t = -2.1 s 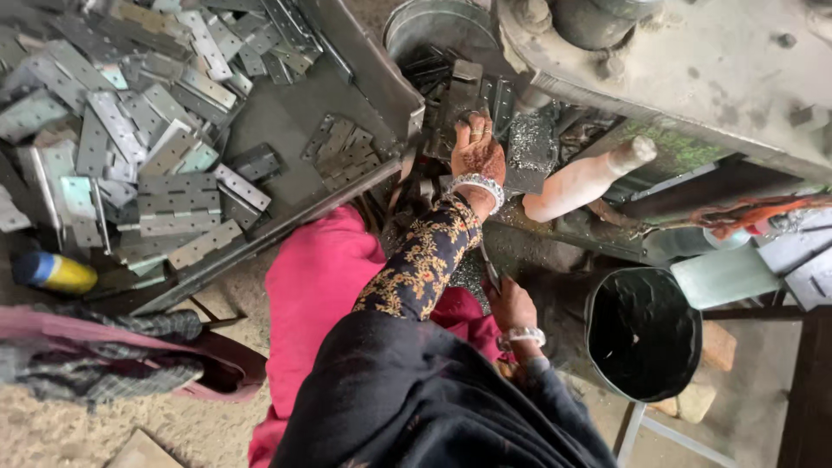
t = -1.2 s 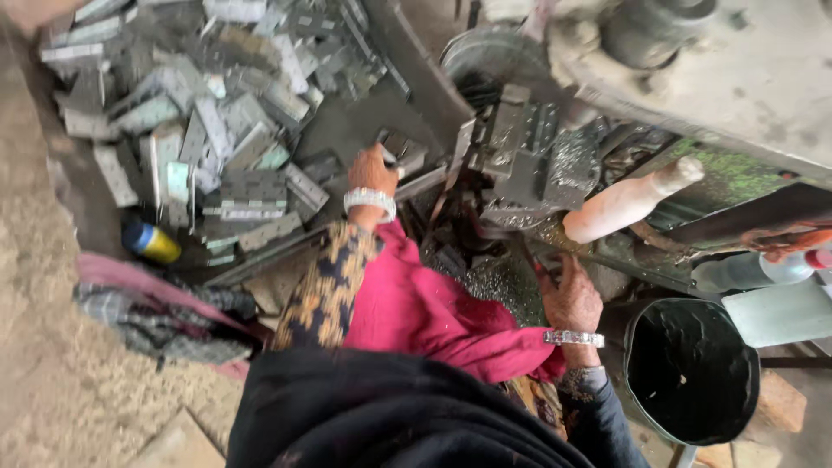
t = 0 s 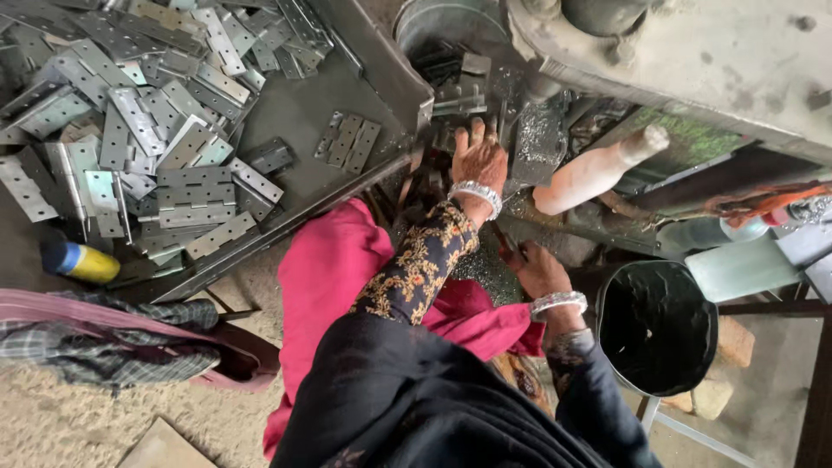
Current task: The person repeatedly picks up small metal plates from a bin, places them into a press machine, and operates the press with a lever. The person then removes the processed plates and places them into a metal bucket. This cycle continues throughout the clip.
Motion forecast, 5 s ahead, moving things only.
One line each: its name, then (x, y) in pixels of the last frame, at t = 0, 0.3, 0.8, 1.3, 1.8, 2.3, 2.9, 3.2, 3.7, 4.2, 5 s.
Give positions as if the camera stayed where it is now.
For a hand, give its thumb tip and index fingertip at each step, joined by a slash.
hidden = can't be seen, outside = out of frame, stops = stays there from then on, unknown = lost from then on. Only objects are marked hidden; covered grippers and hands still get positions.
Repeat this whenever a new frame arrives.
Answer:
bent metal press lever: (504, 242) (502, 254) (507, 242) (493, 242) (495, 260) (493, 257) (499, 239) (499, 238) (499, 263) stops
steel hinge plate: (486, 130) (484, 136) (499, 110) (497, 113) (498, 113) (498, 98) (511, 118) (489, 151) (494, 139) (496, 122) (502, 98)
left hand: (498, 151)/(493, 156) (489, 157)/(485, 147) (496, 157)/(488, 150) (490, 151)/(481, 135) (486, 156)/(484, 140) (490, 127)/(483, 118) (520, 152)/(519, 137) (496, 175)/(480, 165) (498, 162)/(489, 161) (496, 163)/(489, 162) (498, 141)/(490, 129)
right hand: (500, 254)/(516, 258) (495, 269)/(509, 265) (508, 251)/(522, 241) (504, 269)/(514, 268) (491, 269)/(508, 271) (491, 274)/(507, 280) (506, 248)/(514, 243) (497, 261)/(516, 246) (489, 277)/(508, 279) (497, 268)/(513, 271) (499, 268)/(515, 271)

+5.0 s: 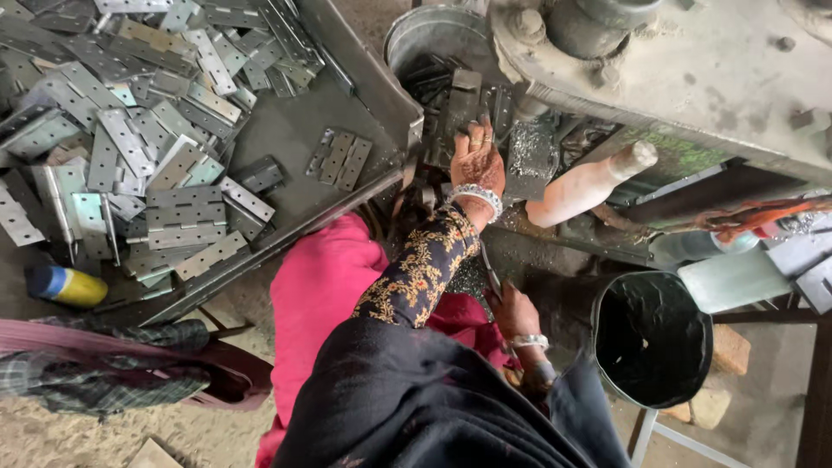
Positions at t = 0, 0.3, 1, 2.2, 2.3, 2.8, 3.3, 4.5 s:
bent metal press lever: (490, 273) (496, 257) (514, 253) (496, 243) (491, 240) (496, 254) (491, 257) (493, 270)
steel hinge plate: (339, 157) (339, 157) (354, 147) (310, 181) (356, 162) (474, 163) (482, 145) (492, 116)
left hand: (490, 155)/(482, 143) (476, 175)/(477, 159) (347, 153)/(335, 132) (298, 175)/(313, 171) (353, 184)/(362, 177) (487, 197)/(475, 196) (480, 175)/(483, 157) (490, 152)/(486, 134)
right hand: (493, 281)/(510, 283) (497, 274)/(518, 265) (529, 233)/(540, 235) (503, 256)/(517, 245) (499, 250)/(519, 236) (490, 267)/(510, 255) (493, 277)/(507, 277) (485, 288)/(497, 294)

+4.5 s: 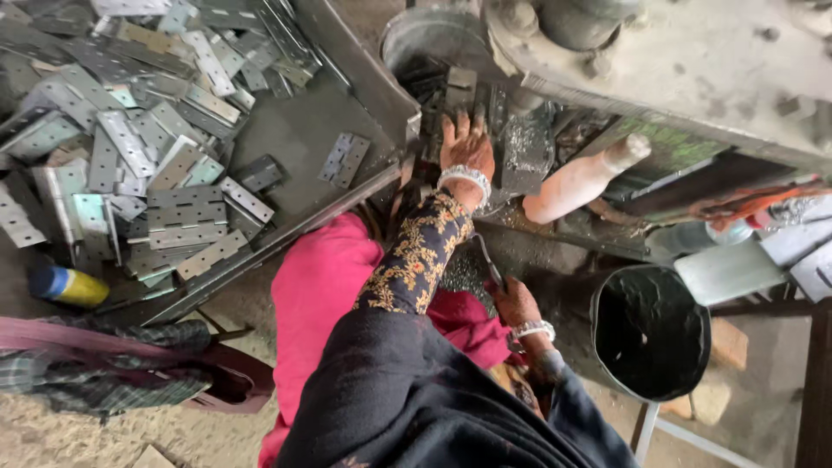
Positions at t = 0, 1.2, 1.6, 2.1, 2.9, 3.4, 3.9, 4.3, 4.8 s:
bent metal press lever: (491, 268) (509, 251) (500, 246) (497, 260) (492, 254) (488, 258) (488, 265) (486, 269) (505, 243)
steel hinge plate: (487, 114) (477, 151) (476, 155) (481, 150) (481, 145) (481, 136) (480, 128) (488, 113) (490, 114)
left hand: (486, 151)/(481, 133) (490, 165)/(473, 136) (494, 188)/(473, 165) (494, 175)/(474, 151) (488, 174)/(476, 164) (478, 166)/(476, 154) (479, 154)/(476, 137) (483, 153)/(480, 133) (366, 157)/(357, 137)
right hand: (483, 287)/(495, 292) (524, 226)/(531, 226) (511, 235)/(524, 232) (492, 277)/(509, 276) (493, 273)/(502, 275) (485, 277)/(499, 283) (490, 278)/(503, 283) (486, 283)/(499, 287) (530, 237)/(545, 229)

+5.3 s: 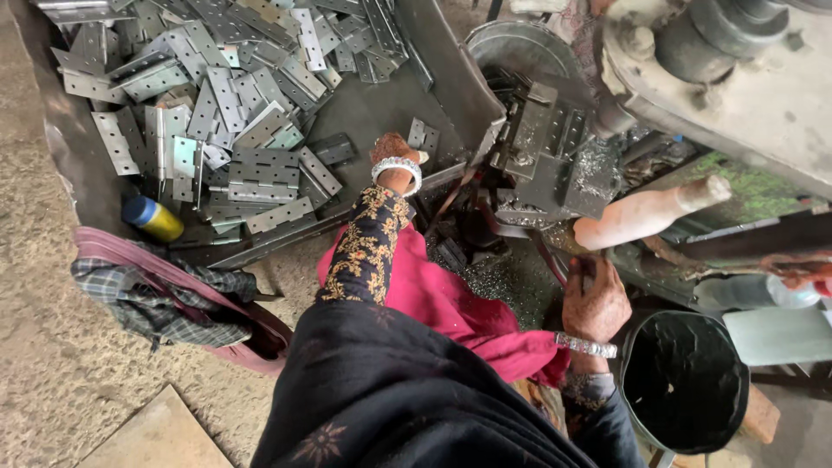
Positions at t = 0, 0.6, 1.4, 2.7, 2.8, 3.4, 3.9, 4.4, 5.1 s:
bent metal press lever: (553, 264) (542, 269) (529, 268) (518, 291) (517, 287) (544, 264) (533, 268) (521, 296) (531, 272)
steel hinge plate: (421, 138) (548, 185) (550, 152) (561, 129) (561, 129) (562, 161) (543, 174) (548, 167) (552, 144)
left hand: (417, 150)/(400, 135) (545, 210)/(545, 197) (538, 178)/(533, 170) (543, 168)/(540, 153) (544, 163)/(541, 149) (552, 196)/(557, 164) (521, 206)/(519, 185) (535, 195)/(528, 175) (529, 187)/(529, 177)
right hand: (574, 262)/(583, 261) (535, 277)/(562, 262) (526, 291)/(538, 295) (518, 298)/(531, 306) (509, 301)/(524, 309) (561, 256)/(581, 245) (524, 287)/(548, 275) (515, 302)/(530, 309) (527, 292)/(545, 296)

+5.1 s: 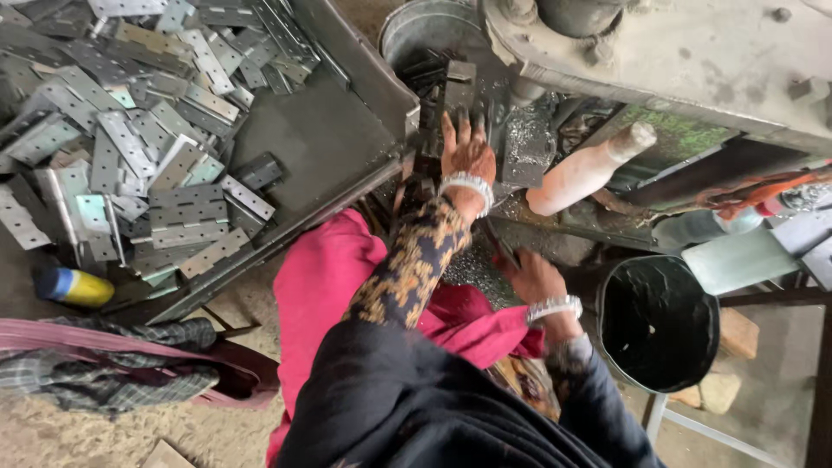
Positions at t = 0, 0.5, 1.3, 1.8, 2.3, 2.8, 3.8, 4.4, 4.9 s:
bent metal press lever: (501, 247) (501, 249) (513, 223) (513, 222) (514, 222) (504, 220) (495, 243) (489, 266) (494, 257)
steel hinge plate: hidden hidden hidden hidden hidden (254, 162) (474, 163) (481, 149) (485, 114)
dark steel hinge plate: (259, 172) (259, 172) (259, 172) (271, 166) (294, 141) (316, 118) stops
left hand: (478, 165)/(477, 154) (484, 142)/(479, 122) (272, 194)/(273, 202) (310, 171)/(275, 156) (329, 161)/(297, 134) (297, 174)/(274, 166) (483, 195)/(471, 191) (478, 178)/(474, 174) (480, 159)/(477, 155)
right hand: (500, 268)/(518, 268) (498, 270)/(511, 270) (540, 216)/(552, 215) (540, 220)/(552, 225) (538, 219)/(548, 221) (528, 223)/(537, 221) (491, 264)/(507, 228) (486, 279)/(502, 278) (492, 276)/(506, 278)

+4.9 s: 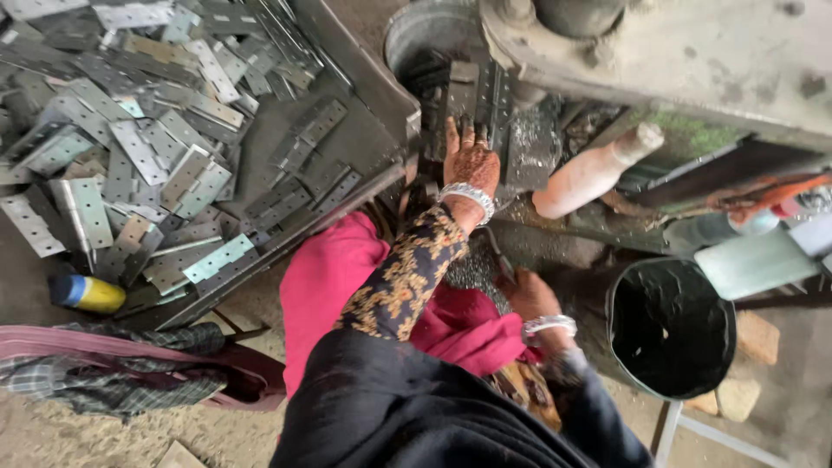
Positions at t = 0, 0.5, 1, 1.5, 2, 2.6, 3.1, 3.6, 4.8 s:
bent metal press lever: (501, 259) (500, 251) (501, 251) (511, 246) (509, 247) (498, 250) (504, 244) (501, 251) (519, 229)
steel hinge plate: (490, 114) (489, 116) (490, 111) (503, 124) (486, 148) (483, 135) (486, 131) (493, 109) (500, 105)
left hand: (485, 160)/(482, 156) (487, 149)/(487, 138) (485, 149)/(481, 130) (515, 149)/(512, 140) (495, 184)/(480, 183) (492, 168)/(483, 157) (487, 163)/(483, 149) (485, 148)/(484, 133) (340, 123)/(331, 112)
right hand: (499, 277)/(513, 279) (501, 276)/(516, 279) (500, 265)/(524, 248) (522, 234)/(543, 213) (515, 240)/(535, 221) (500, 265)/(516, 261) (498, 267)/(517, 264) (499, 266)/(517, 266) (538, 208)/(571, 180)

